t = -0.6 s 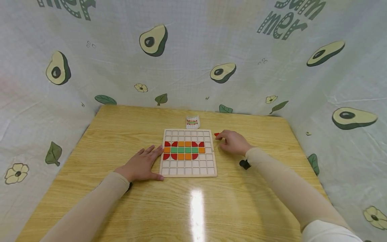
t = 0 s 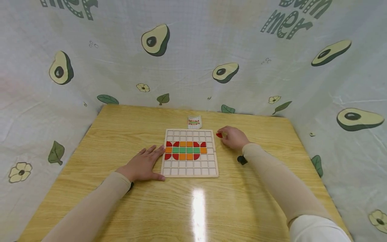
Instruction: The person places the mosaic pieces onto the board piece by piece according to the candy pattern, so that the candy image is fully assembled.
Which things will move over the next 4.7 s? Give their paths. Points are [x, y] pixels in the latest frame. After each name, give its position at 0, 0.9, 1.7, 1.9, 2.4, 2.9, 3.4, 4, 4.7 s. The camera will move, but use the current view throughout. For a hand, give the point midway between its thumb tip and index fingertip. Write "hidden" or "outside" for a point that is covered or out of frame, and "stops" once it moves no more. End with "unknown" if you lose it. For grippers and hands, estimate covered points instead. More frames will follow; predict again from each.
red quarter-circle mosaic piece: [220, 135] [222, 143] [224, 144] [225, 145] [215, 150] [205, 156] stops
right hand: [221, 136] [224, 145] [226, 146] [227, 147] [217, 152] [206, 159] stops

